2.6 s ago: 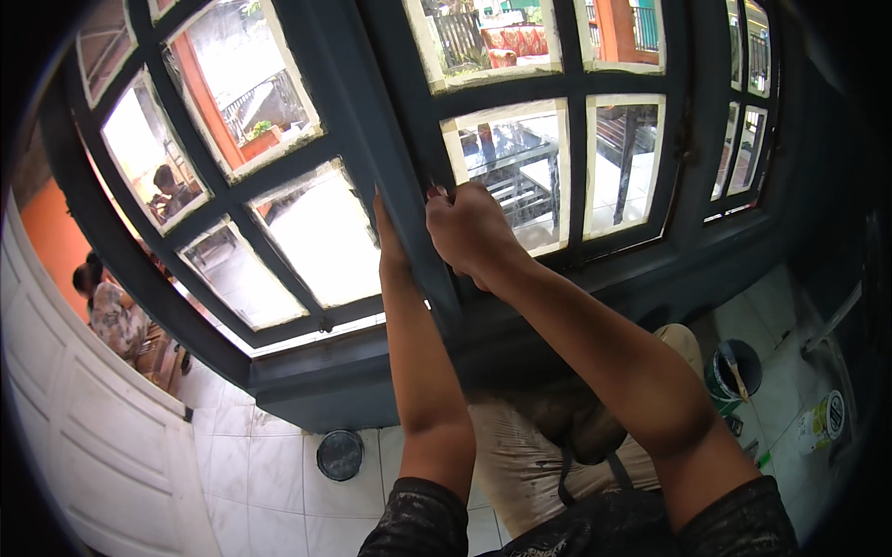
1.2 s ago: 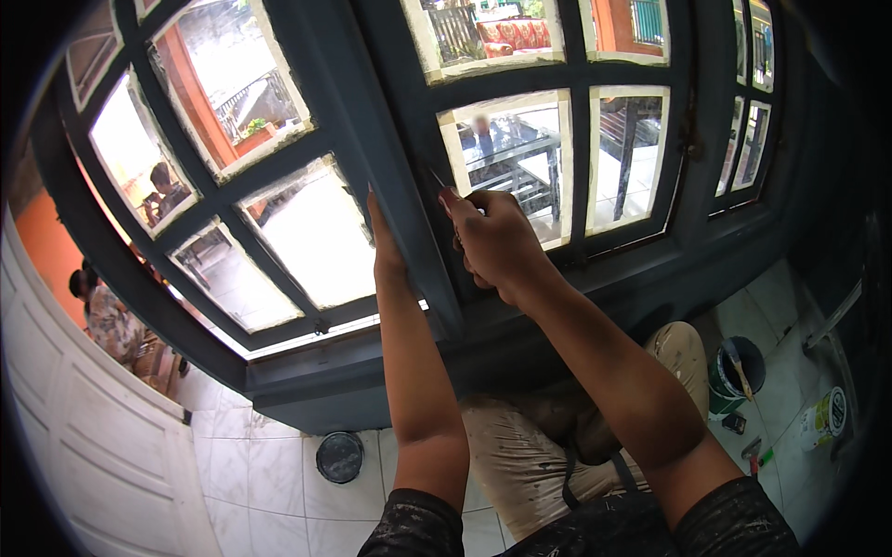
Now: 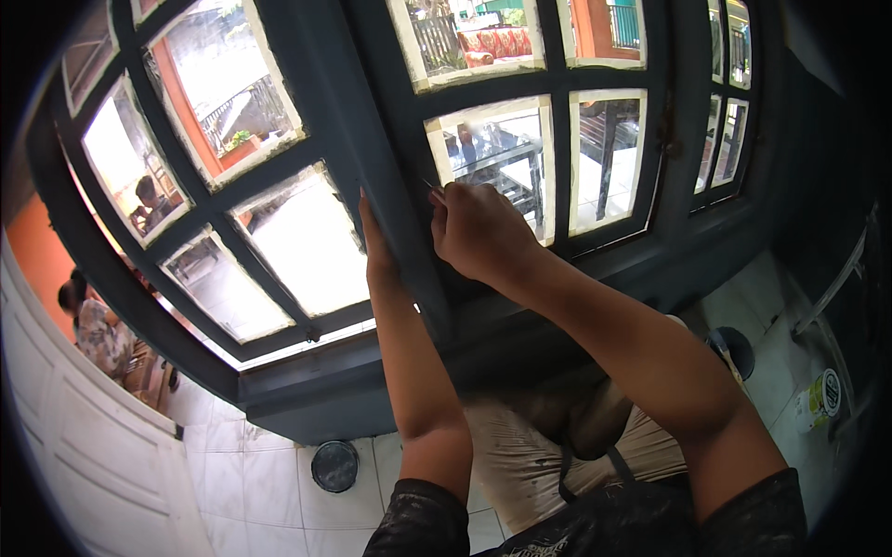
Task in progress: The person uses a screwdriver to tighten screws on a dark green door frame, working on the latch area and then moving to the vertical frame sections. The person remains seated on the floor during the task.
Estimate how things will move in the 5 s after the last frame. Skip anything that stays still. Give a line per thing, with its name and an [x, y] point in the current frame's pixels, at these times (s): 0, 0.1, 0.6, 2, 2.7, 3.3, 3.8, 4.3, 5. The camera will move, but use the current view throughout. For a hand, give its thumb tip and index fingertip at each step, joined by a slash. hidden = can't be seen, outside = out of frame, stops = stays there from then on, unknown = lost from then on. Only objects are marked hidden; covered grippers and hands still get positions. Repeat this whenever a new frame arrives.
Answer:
red-handled screwdriver: [438, 196] [436, 198] [613, 325] hidden [694, 430] [690, 409] [665, 392] [485, 222] [462, 209]
left hand: [358, 189]/[396, 173] [352, 189]/[386, 172] [358, 198]/[368, 182] [489, 221]/[495, 216] [396, 195]/[403, 189] [400, 209]/[409, 207] [384, 219]/[405, 213] [391, 202]/[409, 195] [389, 209]/[404, 198]
right hand: [433, 210]/[451, 212] [440, 196]/[454, 215] [612, 346]/[622, 316] [719, 467]/[722, 461] [698, 421]/[689, 429] [710, 399]/[696, 404] [656, 399]/[661, 390] [492, 246]/[492, 208] [465, 225]/[465, 198]

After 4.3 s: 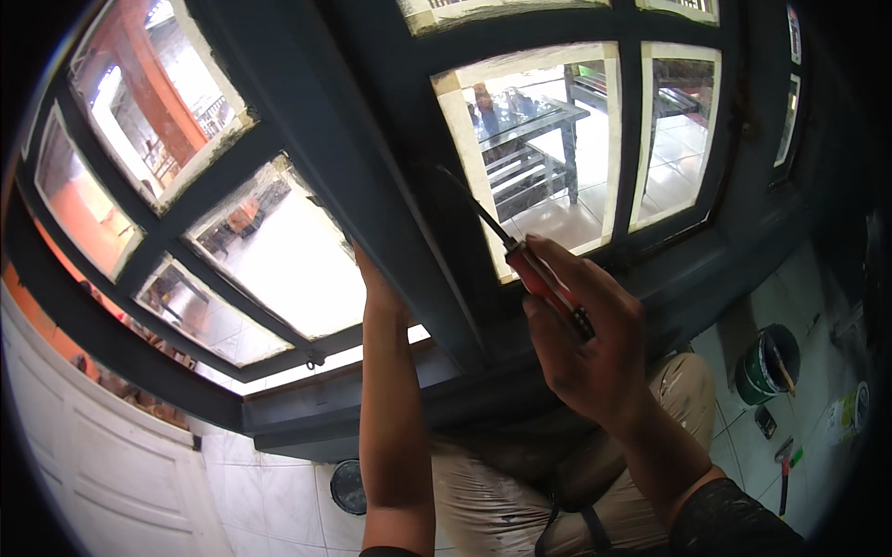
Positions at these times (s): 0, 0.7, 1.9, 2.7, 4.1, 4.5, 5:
red-handled screwdriver: [527, 262] [483, 242] hidden hidden hidden [526, 278] [479, 246]
left hand: [368, 219]/[394, 204] [367, 231]/[388, 210] [352, 209]/[379, 185] [353, 201]/[391, 175] [352, 205]/[382, 177] [363, 217]/[388, 202] [362, 235]/[388, 217]
right hand: [540, 302]/[539, 236] [492, 272]/[488, 220] [461, 211]/[476, 233] [440, 224]/[460, 225] [502, 200]/[501, 198] [521, 325]/[522, 330] [501, 269]/[482, 295]

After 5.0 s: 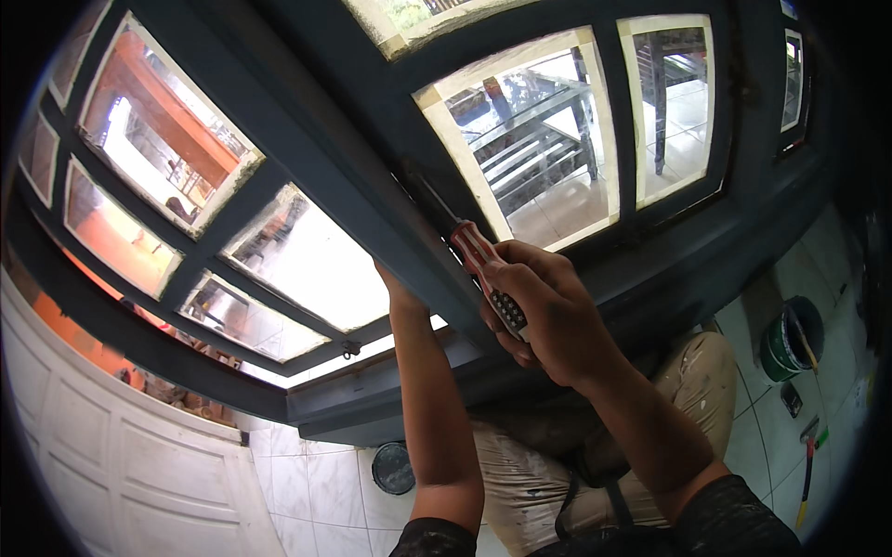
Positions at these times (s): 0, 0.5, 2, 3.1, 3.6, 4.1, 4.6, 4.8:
red-handled screwdriver: [471, 242] [461, 235] [451, 210] [469, 219] [466, 218] [466, 216] [439, 196] [430, 193]
left hand: [384, 235]/[406, 215] [391, 234]/[409, 217] [374, 218]/[406, 189] [393, 221]/[410, 206] [391, 220]/[401, 201] [404, 216]/[400, 199] [396, 212]/[398, 194] [396, 212]/[401, 193]
right hand: [490, 261]/[478, 285] [480, 252]/[464, 268] [473, 224]/[485, 221] [471, 241]/[495, 228] [471, 238]/[491, 230] [473, 236]/[492, 241] [435, 220]/[473, 240] [437, 232]/[465, 248]

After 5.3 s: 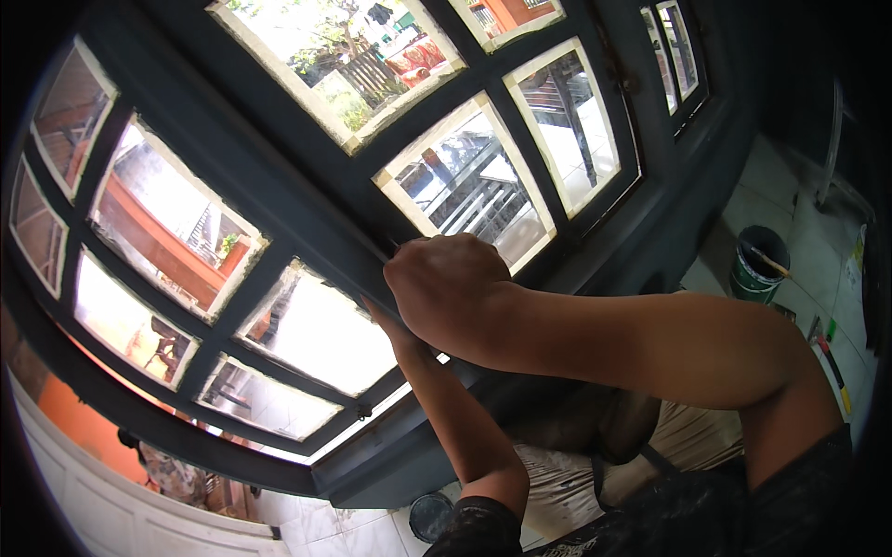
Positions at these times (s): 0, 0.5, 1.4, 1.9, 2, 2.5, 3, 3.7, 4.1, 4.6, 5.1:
red-handled screwdriver: [396, 249] [417, 248] [400, 254] [408, 249] [410, 250] [416, 246] [416, 245] [407, 243] [411, 245] [414, 248] [507, 285]
left hand: [373, 277]/[380, 259] [369, 276]/[381, 256] [361, 289]/[371, 268] [358, 285]/[378, 258] [360, 283]/[383, 256] [368, 279]/[376, 260] [370, 273]/[375, 254] [373, 273]/[378, 258] [368, 277]/[376, 263] [359, 283]/[374, 261] [355, 288]/[373, 264]
right hand: [422, 294]/[429, 293] [432, 269]/[441, 243] [412, 278]/[422, 285] [423, 266]/[429, 278] [419, 260]/[426, 279] [432, 256]/[438, 275] [419, 254]/[441, 278] [415, 248]/[429, 277] [416, 277]/[426, 280] [431, 269]/[434, 266] [428, 294]/[421, 282]

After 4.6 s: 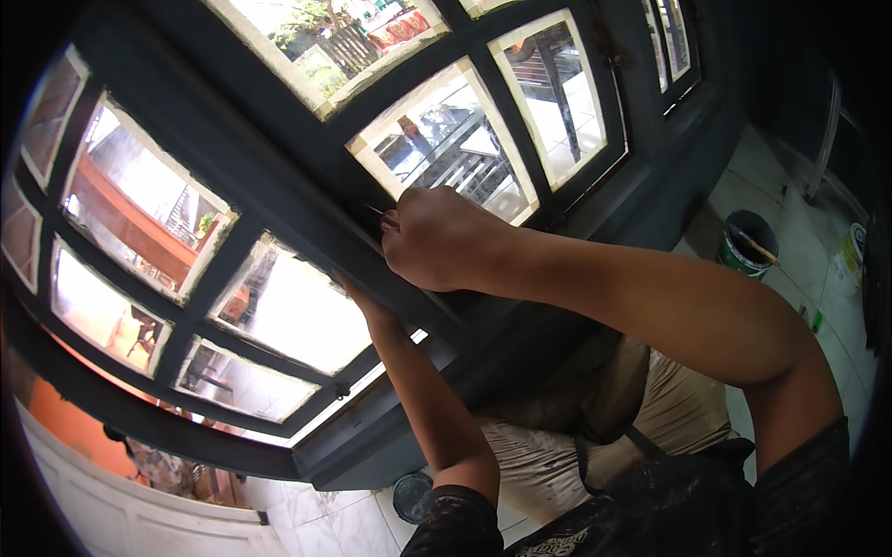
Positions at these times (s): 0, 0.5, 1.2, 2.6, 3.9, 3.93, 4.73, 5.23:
red-handled screwdriver: [389, 219] [489, 259] [586, 302] [608, 348] [604, 344] stops
left hand: [333, 258]/[349, 235] [330, 263]/[348, 238] [352, 271]/[362, 253] [315, 287]/[317, 284] [456, 377]/[449, 378] [472, 375]/[464, 376] [592, 369]/[583, 369] [548, 256]/[656, 152]
right hand: [407, 241]/[411, 238] [404, 268]/[396, 255] [585, 316]/[579, 305] [611, 361]/[600, 349] [607, 356]/[601, 345] stops

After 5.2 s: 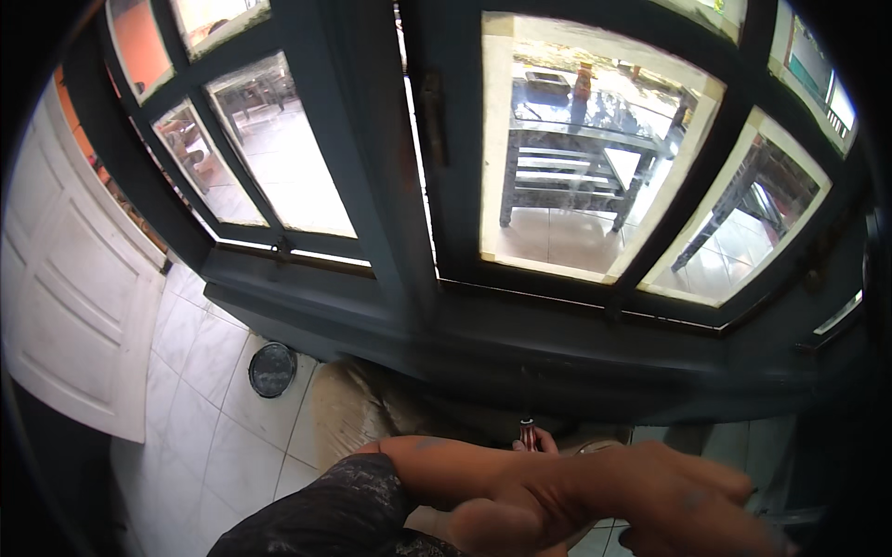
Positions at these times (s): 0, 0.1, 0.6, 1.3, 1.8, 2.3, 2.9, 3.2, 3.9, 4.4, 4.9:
red-handled screwdriver: [528, 433] [531, 435] [524, 426] [526, 435] [523, 436] [520, 438] [521, 439] [522, 439] [498, 304] [484, 226] [488, 227]
dark metal latch handle: [435, 118] [435, 118] [435, 118] [435, 118] [431, 120] [420, 116] [429, 78] [435, 59] stops
left hand: outside outside [663, 503]/[709, 454] [518, 208]/[455, 165] [506, 249]/[434, 176] [425, 183]/[401, 130] [391, 29]/outside unknown
right hand: [515, 439]/[526, 428] [517, 440]/[527, 430] [512, 444]/[522, 434] [514, 442]/[523, 432] [511, 443]/[521, 432] [508, 447]/[519, 434] [508, 448]/[518, 435] [513, 448]/[520, 435] [484, 328]/[487, 293] [498, 237]/[480, 221] [502, 240]/[483, 226]

